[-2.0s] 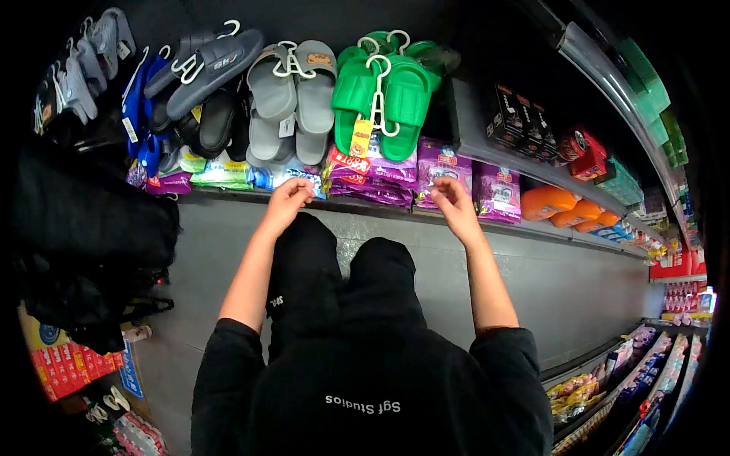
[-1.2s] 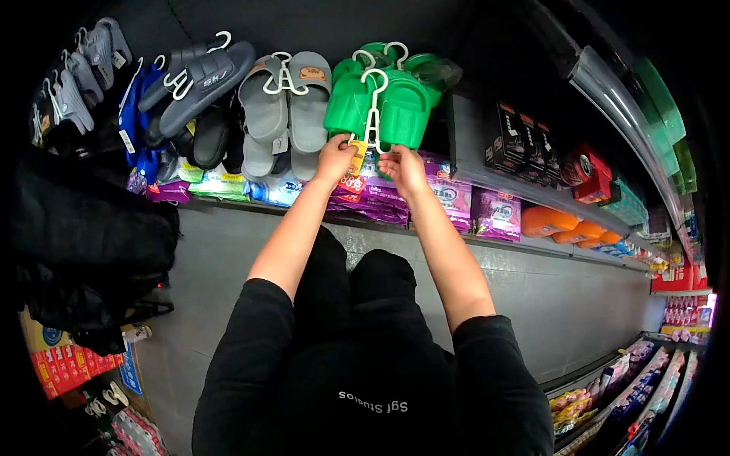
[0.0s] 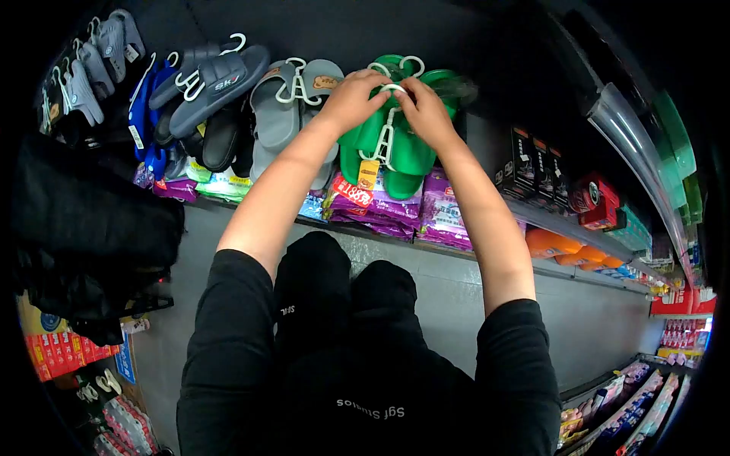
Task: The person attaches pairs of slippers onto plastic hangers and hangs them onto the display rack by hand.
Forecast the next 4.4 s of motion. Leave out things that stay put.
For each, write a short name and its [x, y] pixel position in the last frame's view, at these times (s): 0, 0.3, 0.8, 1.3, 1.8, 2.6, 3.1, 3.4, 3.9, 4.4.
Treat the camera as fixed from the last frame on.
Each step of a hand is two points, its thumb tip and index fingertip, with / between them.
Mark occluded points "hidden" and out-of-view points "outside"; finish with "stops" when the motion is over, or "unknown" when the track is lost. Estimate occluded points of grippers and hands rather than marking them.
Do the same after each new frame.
green slippers on white hanger: [386, 142] [387, 151] [383, 177] [387, 177] [428, 158] [501, 45] [480, 36] [472, 26] [471, 18] outside
left hand: [386, 92]/[386, 78] [394, 102]/[386, 100] [396, 111]/[381, 108] [421, 48]/[406, 65] outside/[471, 0] unknown
right hand: [396, 92]/[400, 88] [405, 101]/[408, 97] [411, 110]/[412, 107] [457, 97]/[446, 95] [540, 40]/[530, 50] unknown

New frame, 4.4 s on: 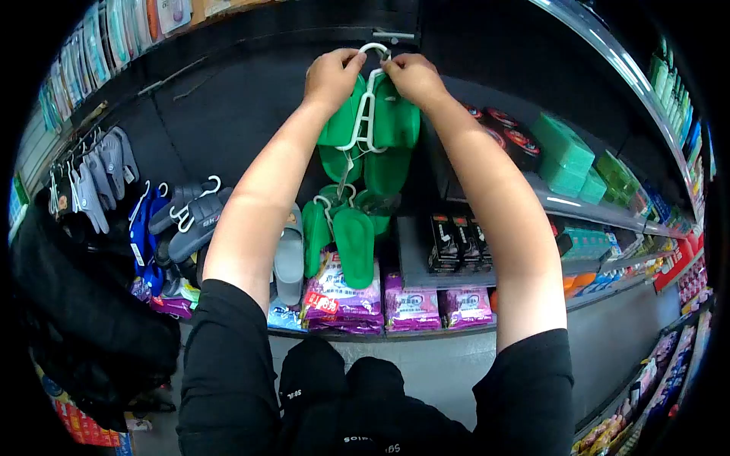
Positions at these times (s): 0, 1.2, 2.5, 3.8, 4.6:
green slippers on white hanger: [370, 125] [367, 114] [323, 173] stops
green slippers on white hanger: [340, 237] [340, 237] [340, 237] [338, 246] [323, 262]
gray bear slippers on white hanger: [289, 246] [289, 246] [289, 246] [265, 245] [263, 249]
left hand: [364, 56]/[356, 53] [369, 58]/[357, 50] [272, 269]/[278, 268] [295, 270]/[289, 254] [274, 245]/[269, 233]
right hand: [381, 62]/[388, 67] [378, 58]/[392, 60] [372, 269]/[381, 259] [327, 205]/[333, 199] [311, 213]/[318, 217]

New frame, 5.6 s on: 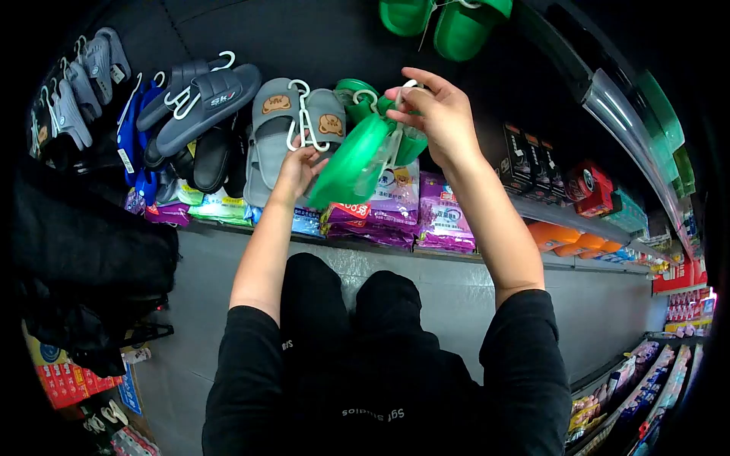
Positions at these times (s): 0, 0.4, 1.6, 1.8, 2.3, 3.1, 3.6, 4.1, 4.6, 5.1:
green slippers on white hanger: [365, 157] [394, 145] [410, 150] [412, 151] [407, 161] [388, 143] [389, 142] [389, 152] [392, 171] [393, 185]
gray bear slippers on white hanger: [299, 133] [291, 145] [275, 178] [300, 223] stops
left hand: [312, 149]/[309, 131] [308, 152]/[308, 137] [295, 160]/[299, 160] [295, 165]/[296, 166] [392, 110]/[362, 68] [390, 62]/[371, 64] [386, 57]/[369, 62] [385, 66]/[371, 68] [395, 91]/[384, 92] [404, 111]/[389, 111]
right hand: [403, 86]/[404, 72] [421, 82]/[422, 75] [444, 87]/[444, 83] [444, 90]/[444, 86] [422, 73]/[422, 68] [446, 57]/[445, 21] [471, 79]/[468, 67] [469, 90]/[469, 76] [453, 88]/[458, 71] [437, 91]/[440, 87]

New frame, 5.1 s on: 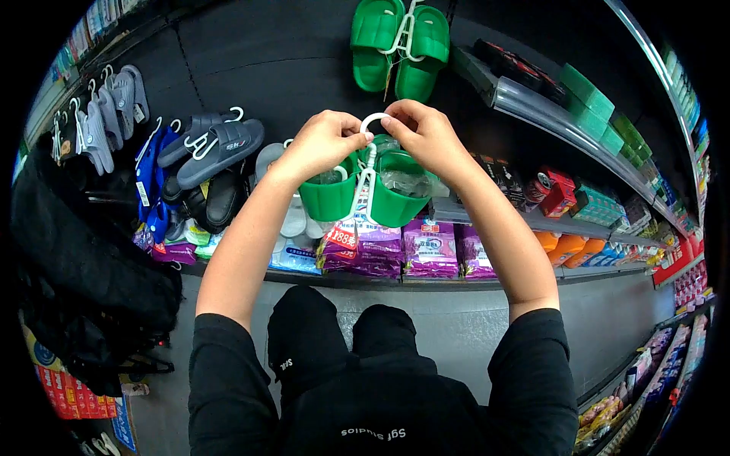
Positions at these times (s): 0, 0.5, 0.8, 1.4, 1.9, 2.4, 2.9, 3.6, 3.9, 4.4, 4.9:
green slippers on white hanger: [365, 188] [368, 194] [371, 189] [374, 179] [388, 142] [384, 159] [387, 163] [411, 97] [417, 83] [410, 80] [412, 64]
left hand: [368, 139]/[360, 142] [371, 143]/[364, 147] [373, 137]/[367, 140] [378, 126]/[371, 131] [386, 82]/[380, 85] [389, 82]/[387, 86] [387, 67]/[383, 61] outside outside outside outside
right hand: [385, 121]/[390, 119] [387, 127]/[389, 123] [389, 124]/[393, 121] [398, 118]/[403, 118] [430, 93]/[432, 95] [385, 109]/[395, 90] [404, 91]/[409, 86] [451, 0]/[451, 6] outside outside outside

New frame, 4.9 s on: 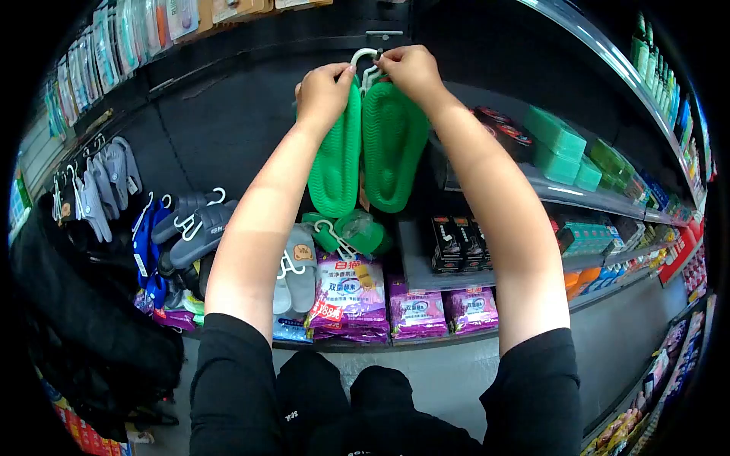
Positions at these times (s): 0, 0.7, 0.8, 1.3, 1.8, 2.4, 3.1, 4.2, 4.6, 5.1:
green slippers on white hanger: [365, 146] [363, 137] [361, 140] [357, 133] [356, 136] [354, 161] stops
green slippers on white hanger: [347, 234] [347, 234] [347, 234] [347, 234] [347, 234] [336, 233] [350, 231] [345, 314] [346, 323] [341, 294]
left hand: [353, 69]/[351, 69] [358, 94]/[346, 70] [360, 115]/[347, 82] [348, 156]/[348, 117] [338, 181]/[331, 152] [299, 288]/[301, 284] [295, 277]/[294, 267] [324, 311]/[300, 269] [319, 327]/[298, 283] [317, 274]/[307, 245]
right hand: [372, 60]/[379, 59] [375, 72]/[389, 62] [378, 84]/[392, 69] [365, 147]/[361, 103] [371, 163]/[365, 135] [328, 236]/[333, 219] [343, 218]/[349, 212] [344, 275]/[355, 275] [345, 265]/[355, 267] [339, 260]/[346, 252]

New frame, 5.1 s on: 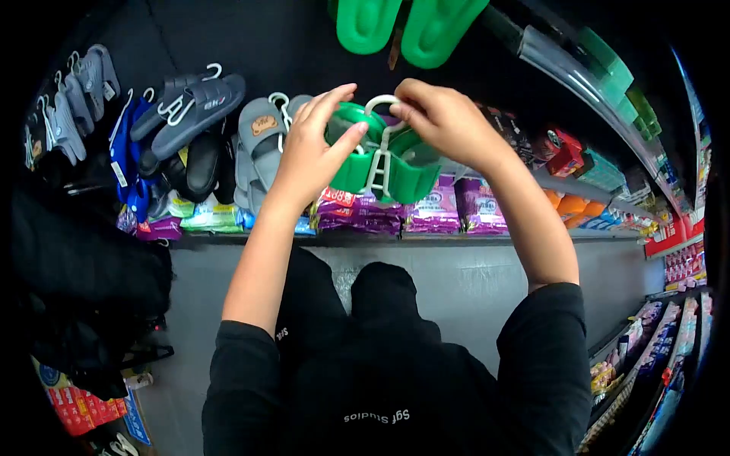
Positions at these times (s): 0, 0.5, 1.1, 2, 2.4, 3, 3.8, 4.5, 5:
green slippers on white hanger: [382, 160] [394, 139] [434, 45] outside [420, 0] stops
left hand: [362, 127]/[351, 91] [416, 41]/[413, 47] outside outside outside [273, 137]/[273, 137] [273, 262]/[276, 255] [278, 239]/[280, 232] [268, 227]/[266, 215]
right hand: [397, 109]/[401, 104] [433, 77]/[443, 76] outside outside outside [427, 114]/[430, 99] [316, 147]/[311, 156] [303, 148]/[305, 149] [309, 148]/[309, 150]

